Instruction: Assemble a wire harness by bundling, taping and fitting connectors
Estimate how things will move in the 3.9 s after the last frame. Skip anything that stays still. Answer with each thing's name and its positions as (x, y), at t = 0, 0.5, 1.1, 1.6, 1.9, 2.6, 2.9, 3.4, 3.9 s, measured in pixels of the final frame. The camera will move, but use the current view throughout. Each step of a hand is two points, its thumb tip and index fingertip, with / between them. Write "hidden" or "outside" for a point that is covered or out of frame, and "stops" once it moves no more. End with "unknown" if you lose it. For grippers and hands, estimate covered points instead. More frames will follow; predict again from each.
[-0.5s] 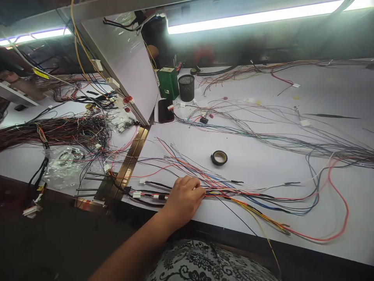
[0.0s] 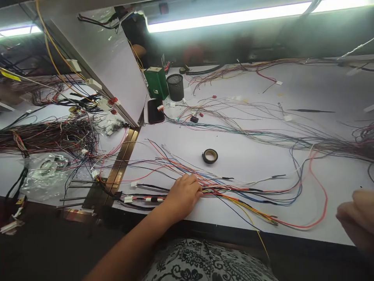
multicolored wire harness bundle: (208, 190) (204, 190) (210, 191) (205, 192) (206, 194) (203, 194) (200, 194) (198, 196) (203, 195)
left hand: (201, 193)/(200, 194) (195, 196)/(190, 203) (202, 199)/(203, 198) (195, 191)/(195, 193) (195, 191)/(195, 192) (195, 187)/(196, 189) (193, 182)/(196, 178) (189, 185)/(191, 184) (153, 169)/(154, 170)

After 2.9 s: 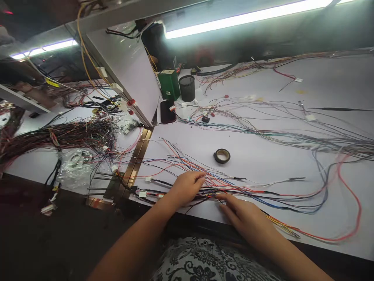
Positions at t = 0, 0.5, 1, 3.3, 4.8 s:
multicolored wire harness bundle: (210, 192) (209, 194) (213, 193) (221, 190) (225, 191)
left hand: (205, 180)/(207, 176) (200, 182)/(202, 182) (166, 165)/(167, 166) (157, 171)/(160, 167) (224, 193)/(231, 193)
right hand: (223, 205)/(215, 197) (221, 204)/(215, 196) (233, 210)/(226, 194) (331, 239)/(318, 230) (334, 232)/(298, 214)

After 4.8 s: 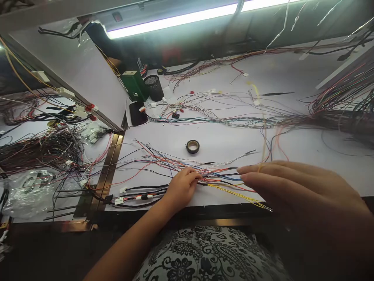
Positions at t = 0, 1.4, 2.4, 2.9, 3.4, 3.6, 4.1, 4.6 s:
multicolored wire harness bundle: (199, 178) (193, 179) (183, 182) (181, 182) (183, 180) (188, 181) (183, 183) (183, 184)
left hand: (196, 180)/(203, 179) (190, 187)/(194, 188) (175, 180)/(179, 183) (177, 179)/(181, 184) (130, 169)/(130, 167) (56, 149)/(53, 145) (19, 170)/(35, 168) (127, 167)/(128, 153)
right hand: (251, 182)/(236, 178) (154, 147)/(145, 144) (190, 181)/(183, 181) (188, 184)/(180, 181) (189, 174)/(184, 173) (188, 173)/(184, 163) (183, 178)/(177, 174) (185, 180)/(179, 176)

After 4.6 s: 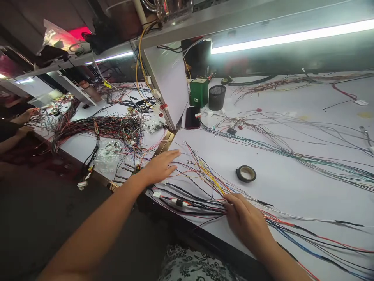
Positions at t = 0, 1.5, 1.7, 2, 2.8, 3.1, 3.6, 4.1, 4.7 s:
multicolored wire harness bundle: (225, 208) (225, 206) (224, 207) (219, 206) (217, 210) (218, 213) stops
left hand: (175, 164)/(179, 152) (172, 163)/(179, 164) (158, 169)/(170, 169) (164, 175)/(168, 171) (174, 180)/(177, 173) (185, 188)/(184, 174) (177, 177)/(176, 179) (170, 175)/(171, 178) (200, 191)/(201, 182)
right hand: (228, 205)/(223, 198) (229, 205)/(224, 198) (228, 205)/(222, 195) (217, 199)/(219, 180) (199, 187)/(193, 181) (204, 182)/(198, 174) (208, 192)/(200, 177) (214, 188)/(207, 179) (211, 188)/(205, 177)

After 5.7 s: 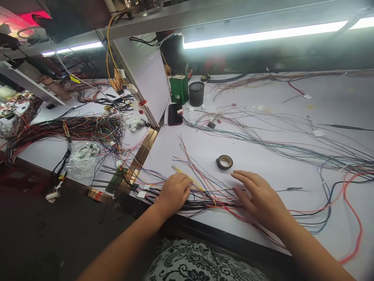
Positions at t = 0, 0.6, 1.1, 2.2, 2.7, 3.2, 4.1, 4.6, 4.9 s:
multicolored wire harness bundle: (213, 203) (212, 199) (218, 196) (247, 202) (241, 205) (226, 203) (203, 200) (211, 201) (208, 201)
left hand: (189, 185)/(192, 185) (212, 208)/(209, 189) (210, 200)/(213, 187) (233, 201)/(244, 196) (243, 223)/(252, 211) (158, 243)/(162, 237) (47, 237)/(65, 219) (68, 180)/(73, 171) (114, 226)/(131, 207)

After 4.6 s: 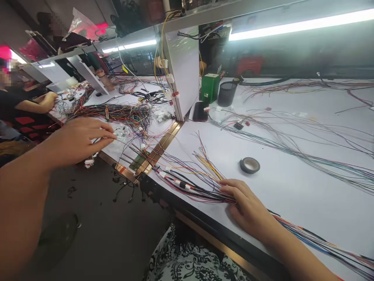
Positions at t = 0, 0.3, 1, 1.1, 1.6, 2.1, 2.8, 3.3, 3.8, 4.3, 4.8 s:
multicolored wire harness bundle: (229, 197) (226, 197) (228, 197) (230, 197) (228, 197) (219, 196) (222, 193) (218, 195) (216, 193) (212, 195) (216, 196)
left hand: (111, 142)/(113, 138) (135, 193)/(150, 183) (200, 198)/(201, 200) (201, 198)/(203, 199) (197, 204)/(201, 200) (197, 207)/(200, 200) (198, 193)/(202, 186) (195, 177)/(199, 171) (166, 170)/(170, 158) (207, 205)/(209, 188) (180, 175)/(172, 174)
right hand: (235, 204)/(220, 192) (233, 204)/(219, 192) (237, 201)/(225, 183) (239, 199)/(227, 181) (235, 197)/(223, 191) (215, 197)/(215, 199) (223, 188)/(223, 193) (222, 197)/(220, 200) (218, 198)/(210, 181) (215, 205)/(208, 186) (215, 203)/(209, 183)

